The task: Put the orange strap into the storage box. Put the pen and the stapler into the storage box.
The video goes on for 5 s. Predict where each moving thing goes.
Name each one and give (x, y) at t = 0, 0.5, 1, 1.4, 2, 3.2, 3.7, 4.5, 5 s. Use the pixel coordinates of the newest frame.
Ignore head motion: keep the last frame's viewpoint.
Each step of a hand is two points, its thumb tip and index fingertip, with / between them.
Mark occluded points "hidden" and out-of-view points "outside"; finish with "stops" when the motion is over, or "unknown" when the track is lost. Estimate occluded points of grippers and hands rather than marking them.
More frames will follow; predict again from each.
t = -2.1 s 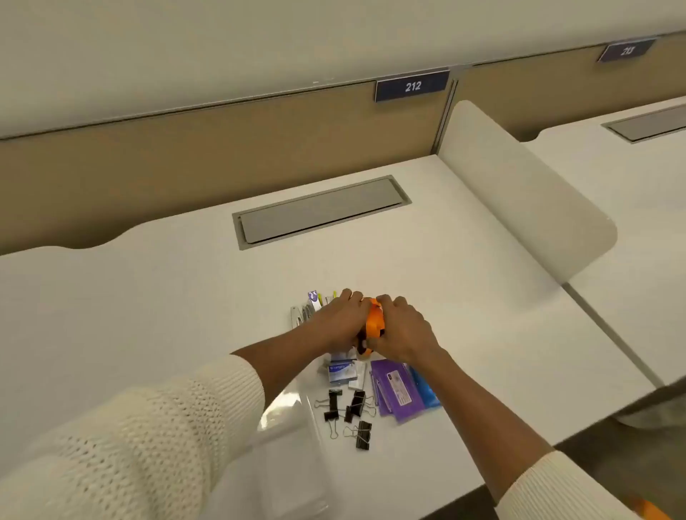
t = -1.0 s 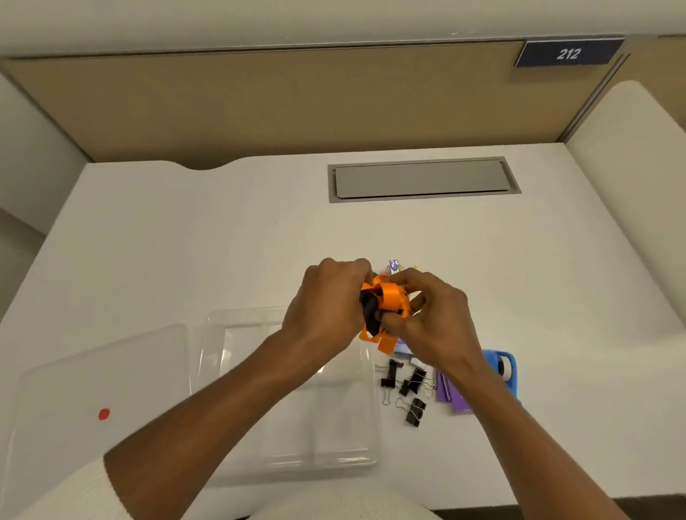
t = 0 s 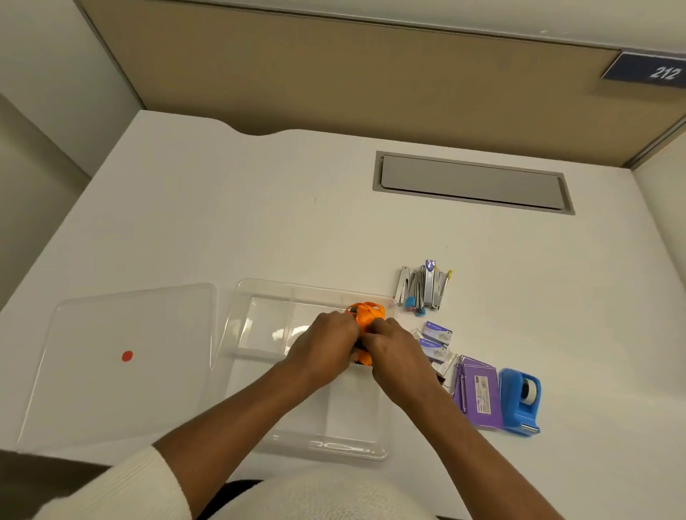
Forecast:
silver staplers with light blue tip: (408, 289) (408, 289) (421, 296) (423, 294) (429, 270) hidden (317, 323) (300, 327) (300, 327)
silver staplers with purple and yellow tips: (434, 285) (434, 285) (434, 276) (446, 284) (445, 290) (338, 322) (341, 309) (306, 327) (323, 333)
left hand: (353, 342)/(357, 344) (360, 333)/(354, 332) (431, 297)/(399, 263) (444, 302)/(408, 265) (431, 284)/(418, 268) (307, 339)/(305, 314) (305, 350)/(294, 339) (291, 384)/(262, 338) (295, 379)/(263, 338)
right hand: (370, 350)/(358, 341) (397, 326)/(388, 319) (420, 270)/(451, 258) (437, 277)/(452, 266) (429, 287)/(452, 275) (331, 318)/(342, 300) (330, 304)/(342, 285) (301, 327)/(316, 303) (341, 326)/(335, 320)

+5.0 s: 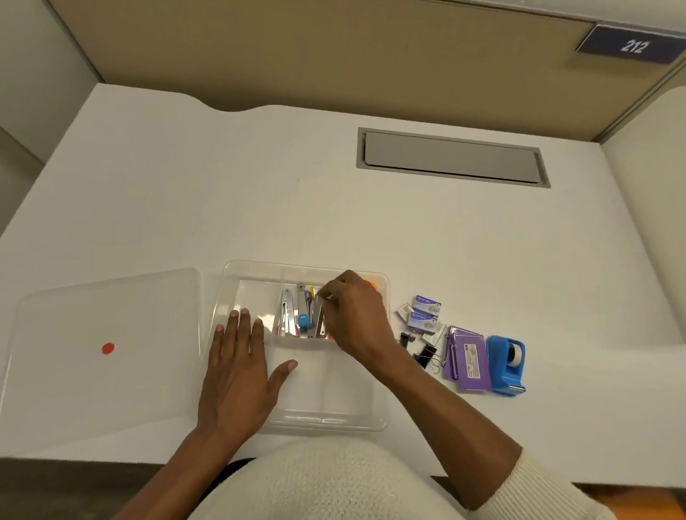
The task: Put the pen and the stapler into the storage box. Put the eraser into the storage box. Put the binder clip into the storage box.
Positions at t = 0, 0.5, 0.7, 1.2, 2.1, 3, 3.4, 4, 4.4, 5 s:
small blue and white boxes: (426, 306) (426, 306) (426, 305) (426, 304) (443, 300) (283, 265) (270, 284) (250, 313) stops
small blue and white boxes: (422, 323) (422, 323) (424, 321) (440, 310) (477, 313) (356, 276) (260, 290) stops
black binder clips: (406, 340) (406, 340) (406, 340) (406, 340) (406, 340) (406, 340) (406, 340) (406, 340) (406, 340) (420, 360)
black binder clips: (424, 356) (424, 356) (424, 356) (424, 356) (424, 356) (424, 356) (424, 356) (424, 356) (424, 356) (416, 381)
left hand: (292, 358)/(255, 321) (404, 314)/(387, 292) (408, 310)/(427, 290) (417, 313)/(436, 284) (438, 312)/(436, 293) (277, 276)/(271, 274) (235, 309)/(229, 308) (322, 307)/(311, 295) (399, 343)/(414, 327) (408, 346)/(423, 325)
right hand: (336, 303)/(329, 298) (425, 335)/(434, 317) (423, 326)/(432, 312) (442, 317)/(453, 307) (471, 325)/(484, 311) (346, 288)/(350, 271) (265, 298)/(261, 279) (351, 310)/(351, 296) (429, 367)/(442, 343) (396, 380)/(416, 355)

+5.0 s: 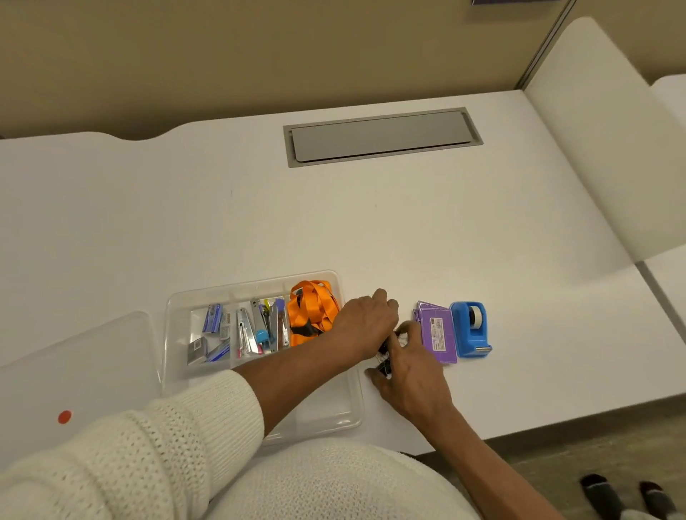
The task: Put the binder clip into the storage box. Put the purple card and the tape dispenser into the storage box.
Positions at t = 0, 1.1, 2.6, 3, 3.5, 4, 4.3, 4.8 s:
black binder clips: (385, 345) (339, 305) (189, 438) stops
black binder clips: (386, 367) (380, 349) (193, 405) (217, 391) stops
left hand: (370, 335)/(381, 310) (346, 309)/(340, 302) (159, 422)/(141, 424) (160, 421)/(143, 434) (332, 354)/(315, 350) (443, 333)/(416, 315) (448, 324)/(427, 316) (436, 336)/(412, 305)
right hand: (367, 371)/(382, 341) (375, 349)/(387, 335) (180, 403)/(174, 392) (239, 391)/(234, 388) (428, 330)/(434, 316) (455, 334)/(492, 310) (455, 333)/(483, 315) (444, 336)/(472, 301)

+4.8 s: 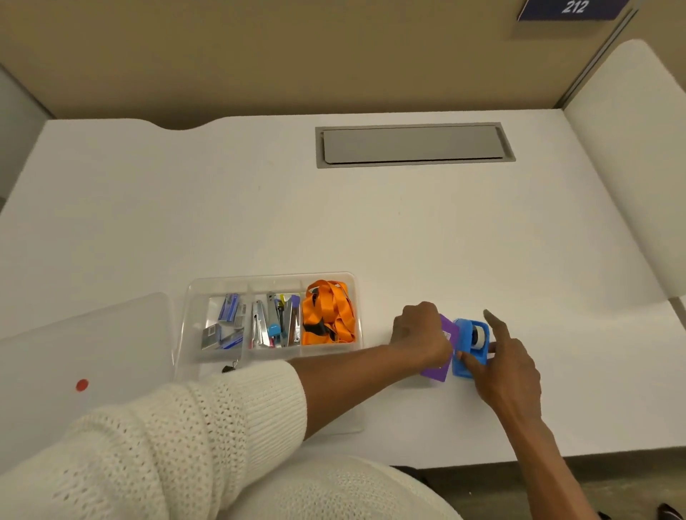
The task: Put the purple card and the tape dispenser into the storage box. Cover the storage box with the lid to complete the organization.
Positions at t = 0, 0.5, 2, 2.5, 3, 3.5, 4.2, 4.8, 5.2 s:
purple card holders: (442, 348) (313, 340) (279, 393) stops
blue tape dispenser: (472, 346) (451, 342) (322, 384) stops
clear lid with red dot: (81, 385) (81, 385) (81, 385) (81, 385) (79, 388) (85, 382) (127, 325) (269, 351) (263, 349)
left hand: (448, 351)/(427, 317) (323, 337)/(299, 310) (261, 371)/(242, 368) (71, 394)/(61, 413) (8, 404)/outside (20, 386)/outside (46, 336)/(3, 346) (208, 370)/(176, 355) (229, 356)/(185, 301)
right hand: (456, 352)/(489, 319) (435, 353)/(464, 319) (304, 370)/(325, 345) (162, 388)/(172, 371) (103, 397)/(123, 345) (76, 385)/(127, 328) (123, 335)/(182, 273) (273, 373)/(320, 323) (272, 365)/(324, 299)

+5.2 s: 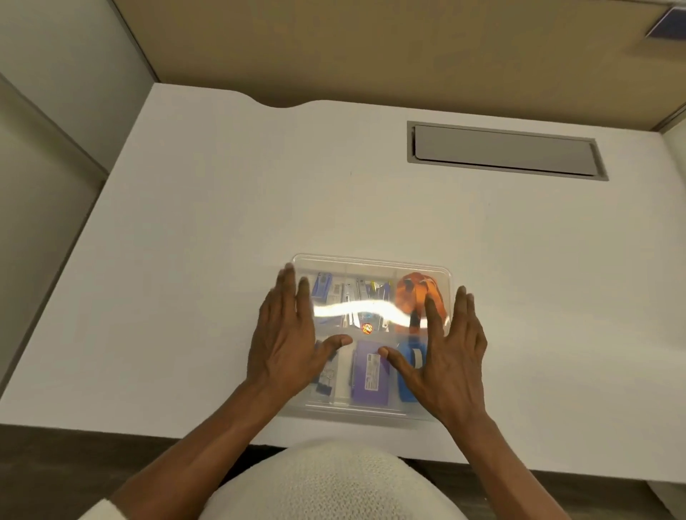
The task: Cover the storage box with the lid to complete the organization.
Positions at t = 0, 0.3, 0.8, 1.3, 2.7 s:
left hand: (351, 331)/(303, 273) (350, 324)/(311, 259) (342, 312)/(310, 261) (346, 318)/(311, 263) (338, 359)/(303, 304)
right hand: (386, 345)/(434, 291) (382, 341)/(430, 284) (384, 342)/(430, 287) (385, 323)/(426, 279) (384, 323)/(427, 267)

